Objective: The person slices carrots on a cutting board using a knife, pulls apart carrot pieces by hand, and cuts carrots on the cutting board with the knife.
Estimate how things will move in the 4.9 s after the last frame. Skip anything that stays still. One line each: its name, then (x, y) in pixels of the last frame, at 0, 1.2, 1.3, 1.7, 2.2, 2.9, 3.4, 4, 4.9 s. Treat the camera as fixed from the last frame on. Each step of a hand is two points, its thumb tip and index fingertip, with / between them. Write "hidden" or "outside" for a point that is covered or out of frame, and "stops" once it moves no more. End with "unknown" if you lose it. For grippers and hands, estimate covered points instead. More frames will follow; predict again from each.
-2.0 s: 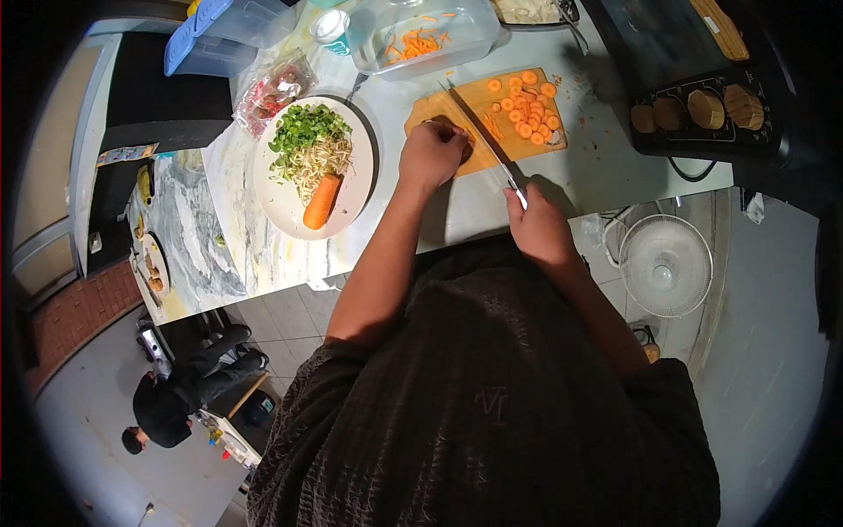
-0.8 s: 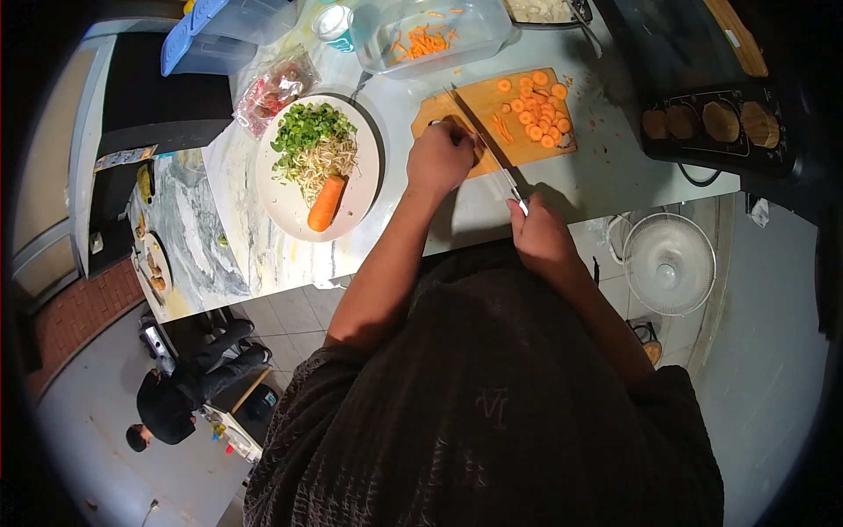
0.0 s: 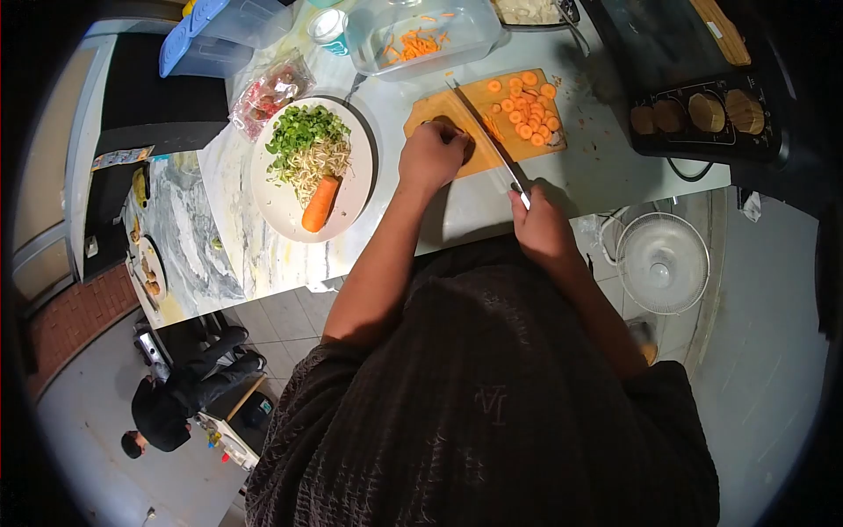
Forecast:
kitchen knife: (493, 148) (476, 145) (476, 143) (476, 144) (475, 147) (471, 143) (484, 145) (473, 147) (470, 142)
right hand: (511, 194)/(529, 201) (493, 192)/(511, 202) (494, 190)/(512, 199) (493, 190)/(512, 202) (491, 193)/(509, 204) (493, 189)/(511, 195) (501, 191)/(520, 196) (491, 193)/(509, 201) (486, 188)/(506, 194)

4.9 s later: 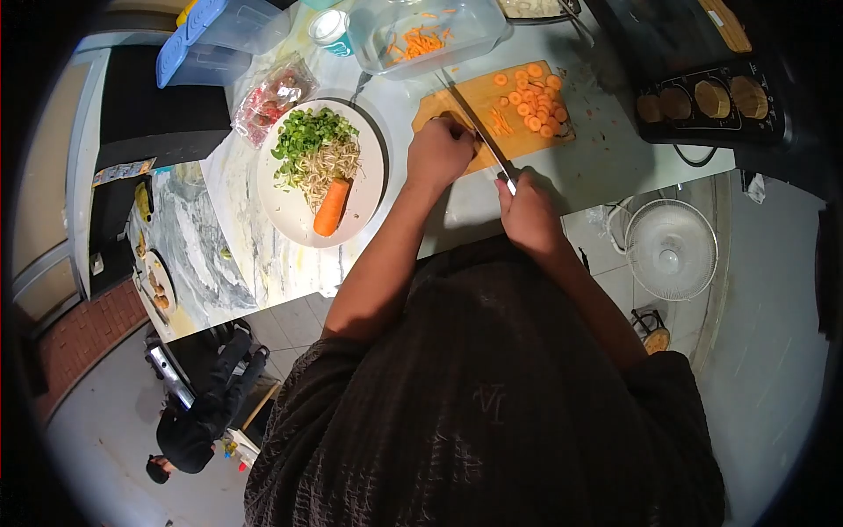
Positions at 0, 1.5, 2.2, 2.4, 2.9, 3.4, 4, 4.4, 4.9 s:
kitchen knife: (479, 137) (482, 141) (501, 138) (515, 127) (524, 148) (526, 151) (525, 143) (552, 136) (610, 140)
left hand: (470, 133)/(459, 141) (469, 133)/(460, 142) (471, 133)/(469, 144) (481, 124)/(481, 141) (497, 124)/(467, 123) (501, 120)/(472, 116) (463, 91)/(446, 106) (469, 87)/(457, 93) (524, 86)/(528, 78)
right hand: (498, 183)/(519, 188) (500, 191)/(519, 198) (522, 183)/(538, 188) (543, 174)/(557, 179) (544, 176)/(561, 172) (544, 177)/(560, 172) (551, 177)/(563, 184) (583, 180)/(590, 188) (623, 183)/(624, 190)

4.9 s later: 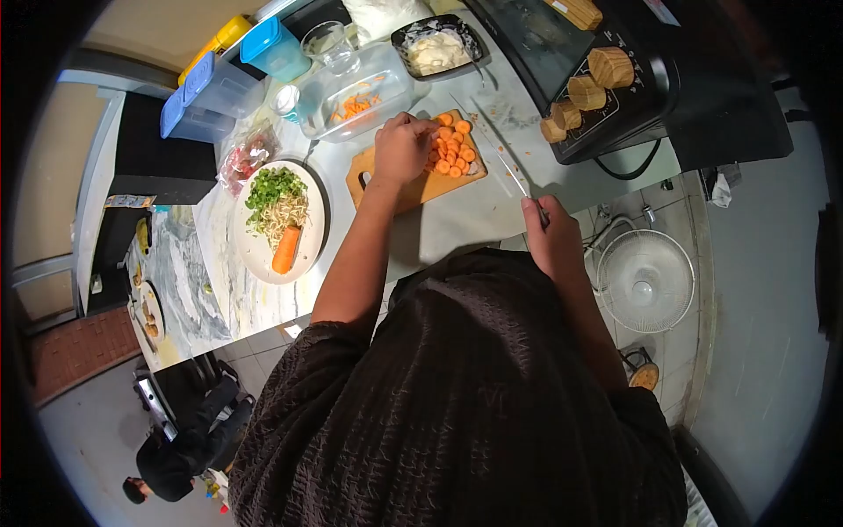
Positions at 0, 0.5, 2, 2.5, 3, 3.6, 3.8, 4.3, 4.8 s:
kitchen knife: (510, 166) (500, 165) (411, 179) (408, 179) (410, 180) (417, 183) (421, 186) (436, 171) (427, 179)
carrot slice: hidden (420, 135) (394, 173) (394, 173) (394, 173) (392, 173) (390, 178) (399, 170) (403, 167)
left hand: (434, 134)/(437, 127) (423, 135)/(416, 131) (379, 155)/(377, 177) (384, 154)/(380, 173) (385, 152)/(383, 173) (399, 181)/(385, 178) (396, 186)/(382, 182) (401, 174)/(394, 168) (403, 179)/(396, 179)
right hand: (526, 203)/(536, 212) (513, 196)/(524, 206) (441, 211)/(459, 219) (440, 212)/(460, 220) (440, 213)/(461, 220) (445, 216)/(466, 223) (451, 218)/(471, 231) (466, 212)/(484, 226) (456, 215)/(475, 227)

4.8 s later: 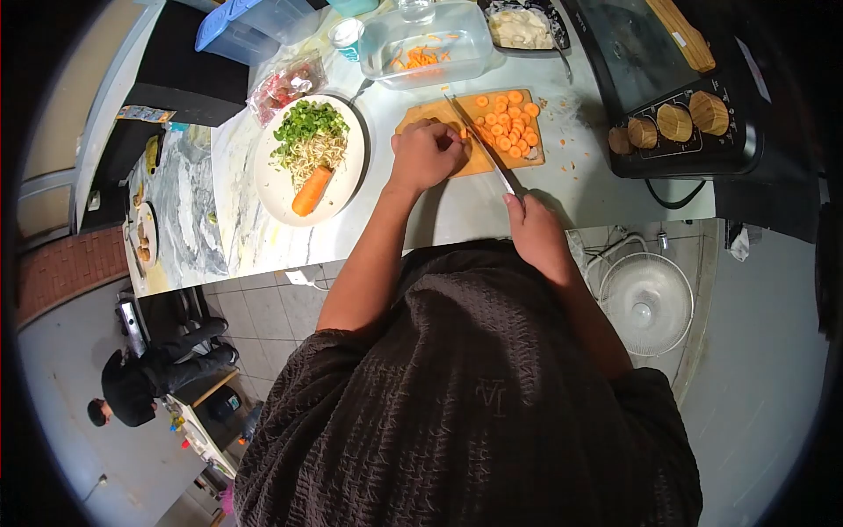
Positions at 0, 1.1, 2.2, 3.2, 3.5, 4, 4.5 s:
kitchen knife: (485, 152) (473, 146) (469, 142) (479, 142) stops
right hand: (508, 196)/(520, 212) (492, 191)/(505, 209) (485, 189)/(501, 205) (491, 188)/(506, 206) (504, 185)/(516, 205) stops

